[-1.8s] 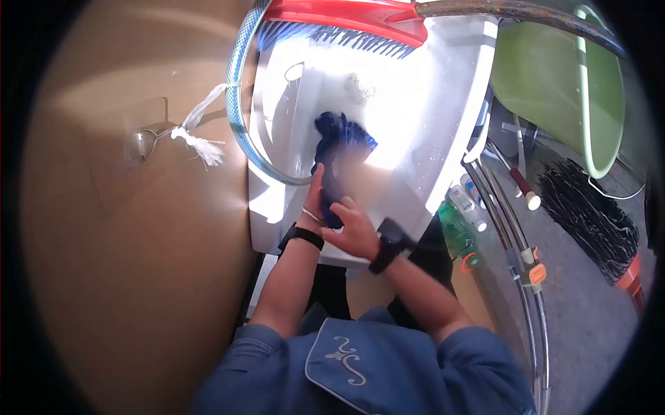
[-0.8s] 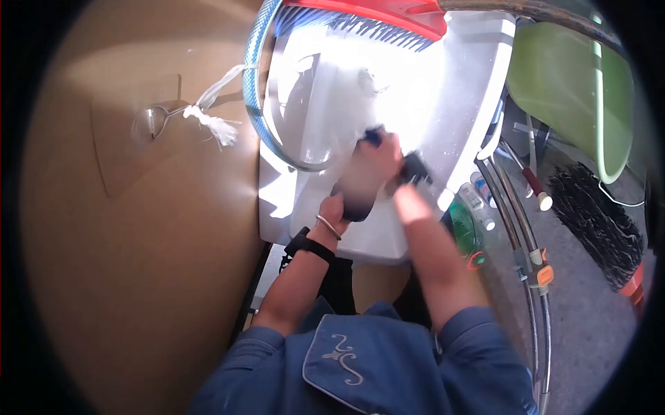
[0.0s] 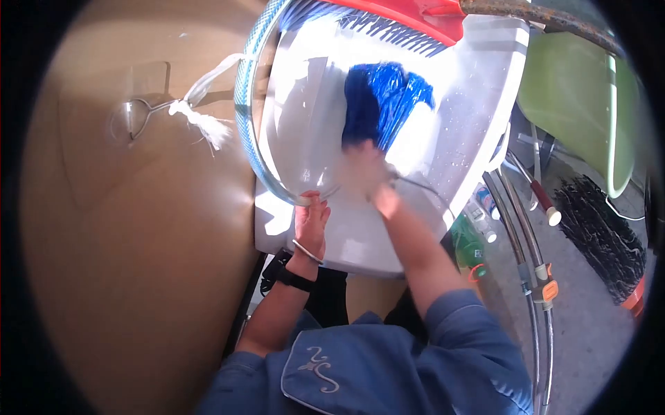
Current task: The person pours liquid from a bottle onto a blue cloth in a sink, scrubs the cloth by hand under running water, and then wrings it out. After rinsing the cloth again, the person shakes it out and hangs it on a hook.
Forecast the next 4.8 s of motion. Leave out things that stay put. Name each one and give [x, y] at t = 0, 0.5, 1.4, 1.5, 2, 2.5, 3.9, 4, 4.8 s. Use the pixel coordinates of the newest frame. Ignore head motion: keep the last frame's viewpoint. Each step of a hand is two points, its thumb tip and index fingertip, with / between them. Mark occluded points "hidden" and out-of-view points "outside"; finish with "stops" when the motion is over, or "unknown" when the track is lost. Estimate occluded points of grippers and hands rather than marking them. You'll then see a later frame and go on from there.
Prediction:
blue cloth: [380, 106] [362, 120] [375, 85] [370, 91] [354, 154] [367, 163] [363, 163] [359, 149] [365, 131]
left hand: [315, 198]/[317, 193] [312, 207]/[314, 201] [311, 207]/[316, 204] [312, 209]/[316, 205] [314, 208]/[316, 206] [315, 207]/[315, 205] [308, 245]/[306, 231] [307, 249]/[304, 233] [332, 251]/[335, 235]
right hand: [349, 154]/[354, 145] [350, 185]/[345, 179] [349, 141]/[342, 130] [349, 149]/[337, 136] [361, 177]/[356, 173] [357, 171]/[361, 173] [390, 211]/[390, 197] [376, 147]/[376, 127] [351, 172]/[351, 163]

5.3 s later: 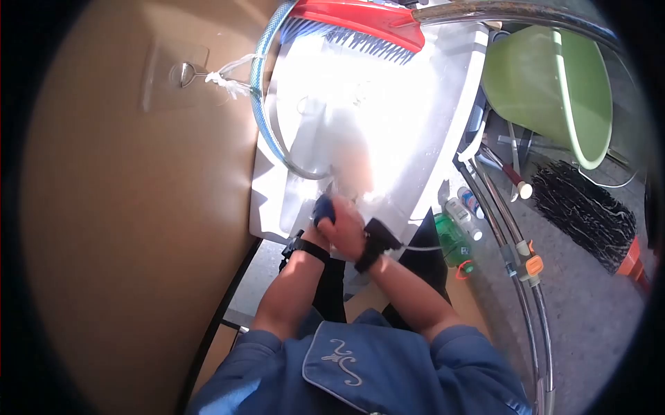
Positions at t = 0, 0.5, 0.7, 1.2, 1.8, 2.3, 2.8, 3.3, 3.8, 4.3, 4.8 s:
blue cloth: [325, 209] [332, 182] [358, 115] [358, 100] [329, 197] [332, 173] [368, 120] [363, 112] [347, 185] [353, 119] [345, 164]
left hand: [333, 192]/[346, 191] [310, 186]/[302, 183] [310, 192]/[308, 182] [306, 218]/[307, 204] [318, 181]/[339, 188] [321, 178]/[313, 176] [303, 173]/[306, 173] [302, 180]/[306, 179] [303, 182]/[306, 180] [303, 180]/[305, 179] [320, 180]/[330, 192]
right hand: [327, 218]/[328, 205] [352, 151]/[354, 139] [354, 99]/[363, 102] [331, 137]/[329, 130] [330, 228]/[329, 220] [357, 165]/[362, 162] [334, 149]/[332, 142] [337, 148]/[334, 143] [350, 149]/[348, 130] [357, 109]/[363, 96] [331, 202]/[334, 182]

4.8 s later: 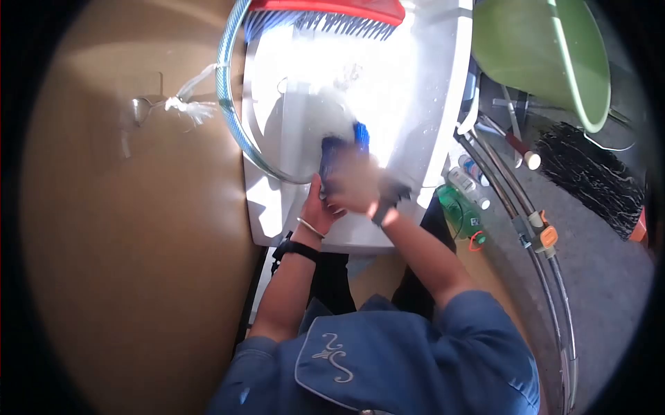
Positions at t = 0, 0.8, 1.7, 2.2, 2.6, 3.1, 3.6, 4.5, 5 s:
blue cloth: [339, 156] [333, 115] [336, 176] [348, 94] [337, 208] [356, 183] [344, 175] [335, 95] [347, 81]
left hand: [316, 177]/[328, 186] [311, 178]/[313, 172] [313, 188]/[309, 187] [301, 172]/[300, 170] [321, 174]/[344, 182] [322, 192]/[357, 179] [354, 198]/[348, 176] [339, 237]/[341, 226] [319, 244]/[323, 233]
right hand: [331, 199]/[331, 177] [365, 130]/[372, 114] [340, 142]/[336, 127] [330, 145]/[327, 138] [341, 240]/[335, 230] [374, 139]/[358, 125] [328, 137]/[336, 135] [342, 83]/[347, 72] [332, 136]/[320, 128]

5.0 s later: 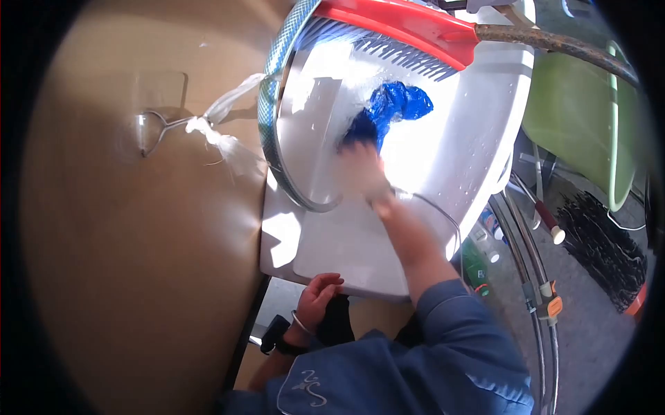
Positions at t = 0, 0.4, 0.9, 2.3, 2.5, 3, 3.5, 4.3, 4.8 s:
blue cloth: [384, 112] [354, 246] [388, 253] outside outside [388, 360] [394, 313] [374, 187] [378, 133]
left hand: [333, 287]/[338, 276] [337, 219]/[358, 224] [348, 256]/[387, 249] outside/[355, 401] outside [379, 391]/[362, 397] [334, 272]/[345, 273] [293, 265]/[296, 244] [314, 295]/[321, 285]
right hand: [358, 168]/[347, 156] [365, 275]/[361, 271] [412, 197]/[399, 181] outside outside [413, 328]/[415, 281] [450, 385]/[445, 347] [417, 246]/[415, 212] [346, 200]/[337, 187]

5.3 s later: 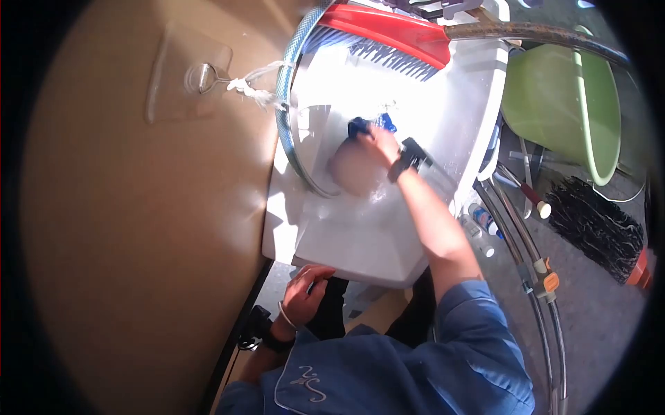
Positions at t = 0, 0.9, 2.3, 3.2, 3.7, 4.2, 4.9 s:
blue cloth: [364, 133] [374, 176] [392, 213] [401, 226] [418, 325] [388, 354] outside
left hand: [322, 282]/[330, 272] [322, 287]/[330, 279] [352, 209]/[370, 187] [366, 242]/[398, 211] [379, 333]/[438, 312] [367, 343]/[376, 332] outside
right hand: [357, 144]/[361, 142] [370, 137]/[362, 131] [437, 167]/[410, 129] outside [452, 207]/[401, 171] [404, 374]/[394, 331] outside

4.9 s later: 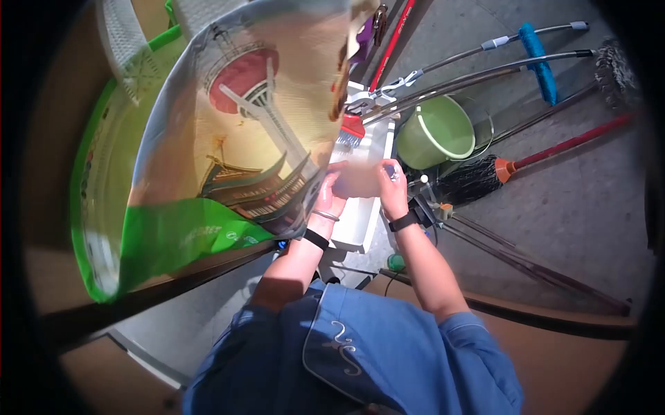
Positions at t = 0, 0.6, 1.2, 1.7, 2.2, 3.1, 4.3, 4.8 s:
blue cloth: [359, 181] [386, 216] hidden hidden hidden [439, 267] [432, 273] [362, 313]
left hand: [337, 174]/[338, 166] [391, 211]/[393, 211] [383, 237]/[384, 235] [369, 242]/[370, 240] [372, 235]/[377, 228] [422, 274]/[413, 227] [448, 238]/[460, 217] [339, 366]/[339, 325]
right hand: [374, 169]/[375, 169] [361, 168]/[359, 176] [338, 199]/[342, 203] [338, 197]/[342, 198] [370, 184]/[362, 175] [443, 250]/[448, 226] [446, 239]/[435, 212] [406, 241]/[392, 238]

